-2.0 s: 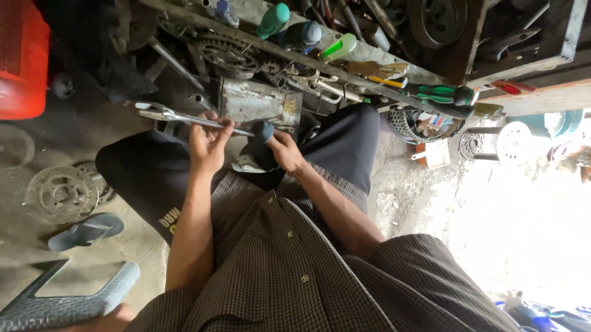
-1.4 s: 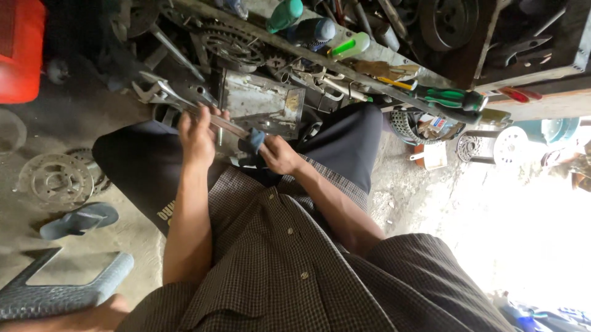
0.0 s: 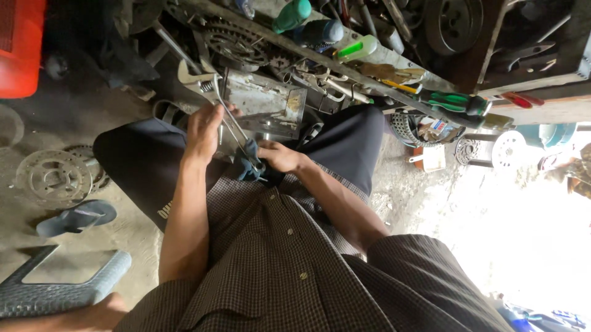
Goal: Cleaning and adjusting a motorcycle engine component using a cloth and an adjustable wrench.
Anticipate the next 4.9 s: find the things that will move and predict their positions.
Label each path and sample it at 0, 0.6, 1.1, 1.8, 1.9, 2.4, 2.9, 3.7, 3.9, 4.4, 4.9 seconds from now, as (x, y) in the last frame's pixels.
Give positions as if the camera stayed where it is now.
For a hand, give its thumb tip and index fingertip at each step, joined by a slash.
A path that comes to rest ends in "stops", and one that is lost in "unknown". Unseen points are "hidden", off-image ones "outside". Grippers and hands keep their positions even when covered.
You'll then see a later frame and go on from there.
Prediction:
silver adjustable wrench: (224, 115) (257, 130) (258, 103) (262, 112) (268, 114) (260, 113) (269, 128) (259, 120) (259, 128) (261, 129) (253, 116)
dark blue cloth rag: (249, 163) (260, 121) (245, 101) (256, 97) (256, 102) (268, 97) (278, 86) (306, 84) (283, 89) (287, 94) (276, 119)
left hand: (219, 104)/(230, 106) (244, 101)/(250, 100) (255, 137)/(258, 139) (251, 144)/(260, 161) (254, 144)/(262, 162) (248, 141)/(256, 160) (251, 150)/(255, 170) (253, 151)/(252, 160) (257, 151)/(246, 156) (256, 155)/(250, 161) (254, 145)/(247, 151)
right hand: (252, 151)/(245, 153) (255, 122)/(244, 122) (264, 97)/(255, 94) (275, 82)/(261, 80) (277, 81)/(256, 80) (275, 81)/(264, 94) (291, 81)/(284, 73) (334, 89)/(316, 72) (282, 97)/(283, 91) (299, 106)/(296, 93) (287, 108)/(280, 102)

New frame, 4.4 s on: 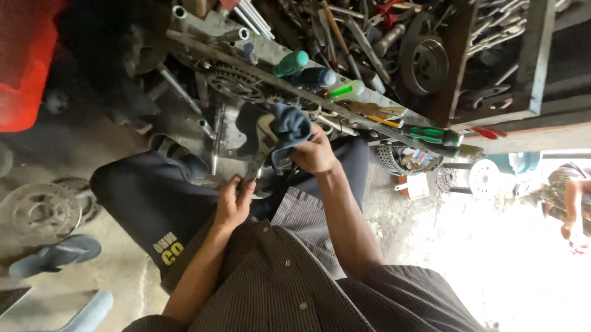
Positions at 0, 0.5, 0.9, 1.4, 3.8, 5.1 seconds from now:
silver adjustable wrench: (257, 160) (250, 149) (252, 148) (261, 151) (472, 46) hidden
dark blue cloth rag: (282, 129) (271, 151) (270, 149) (279, 160) hidden hidden
left hand: (252, 185)/(247, 191) (250, 176)/(243, 181) (249, 173)/(241, 173) (255, 178)/(249, 185) unknown
right hand: (293, 139)/(290, 128) (282, 141)/(275, 136) (279, 138)/(270, 139) (297, 144)/(284, 142) (454, 88)/(448, 61) (263, 147)/(264, 130)

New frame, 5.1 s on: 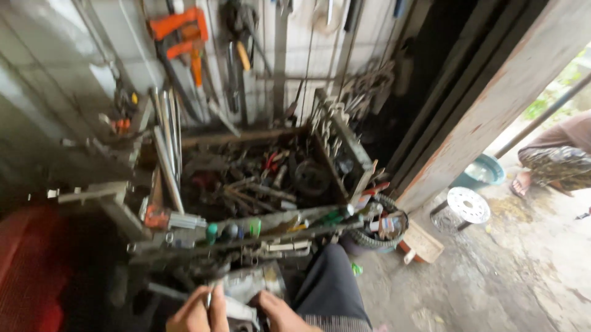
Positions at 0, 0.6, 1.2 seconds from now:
silver adjustable wrench: hidden (316, 296) (315, 266)
left hand: (218, 300)/(215, 309) (231, 252)/(212, 241) (213, 261)/(199, 255)
right hand: (255, 313)/(250, 298) outside/(311, 319) (308, 319)/(318, 304)

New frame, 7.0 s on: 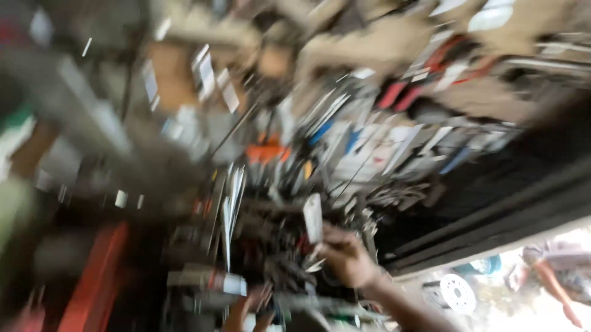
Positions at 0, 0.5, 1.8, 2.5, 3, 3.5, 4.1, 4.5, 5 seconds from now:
silver adjustable wrench: (315, 226) outside outside outside outside outside outside outside outside
left hand: (277, 318)/(273, 292) outside outside outside outside outside outside outside outside
right hand: (323, 239)/(314, 233) (311, 308)/(291, 327) outside outside outside outside outside outside outside

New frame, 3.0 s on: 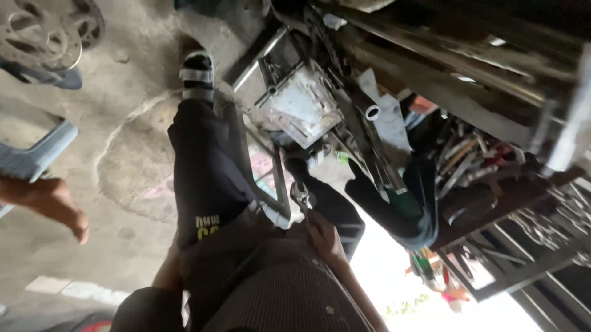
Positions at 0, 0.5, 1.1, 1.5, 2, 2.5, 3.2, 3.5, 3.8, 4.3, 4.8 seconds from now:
silver adjustable wrench: (306, 210) (298, 206) (324, 220) (326, 264) (333, 284) (294, 250) (318, 320) (323, 273) (340, 278) (324, 234) (326, 244)
dark blue cloth rag: (402, 205) (402, 205) (402, 205) (402, 205) (402, 205) outside (341, 234) (366, 206) (333, 169) (331, 140) (359, 176)
left hand: (192, 211)/(191, 210) (195, 216)/(194, 219) (229, 205)/(228, 200) (323, 254)/(325, 246) (336, 283)/(342, 272) (293, 248)/(293, 242) (311, 318)/(321, 322) (326, 271)/(334, 265) (347, 277)/(351, 268) (347, 272)/(346, 256) (331, 247)/(330, 235)
right hand: (308, 224)/(304, 212) (304, 221)/(305, 206) (320, 234)/(325, 213) (338, 287)/(359, 269) (439, 283)/(450, 279) outside outside (389, 289)/(385, 290) (340, 211)/(345, 205) (363, 182)/(349, 169) (380, 241)/(387, 224)

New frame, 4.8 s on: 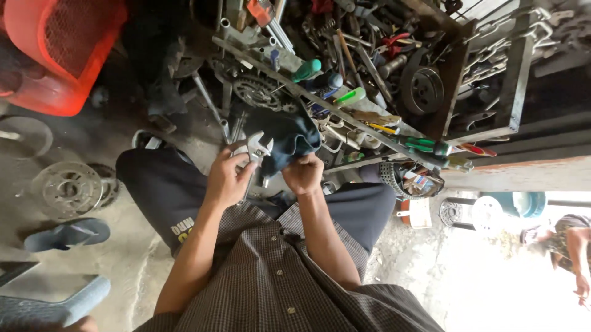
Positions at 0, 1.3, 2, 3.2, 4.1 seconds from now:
silver adjustable wrench: (251, 166) (277, 173) (266, 166) (263, 173) (260, 171)
dark blue cloth rag: (284, 138) (281, 170) (269, 159) (267, 154) (263, 155)
left hand: (255, 164)/(250, 157) (266, 184)/(265, 170) (261, 176)/(256, 182) (265, 182)/(258, 187) (260, 182)/(262, 195)
right hand: (309, 155)/(300, 136) (302, 148)/(292, 155) (286, 151)/(284, 153) (273, 141)/(280, 146) (278, 132)/(266, 140)

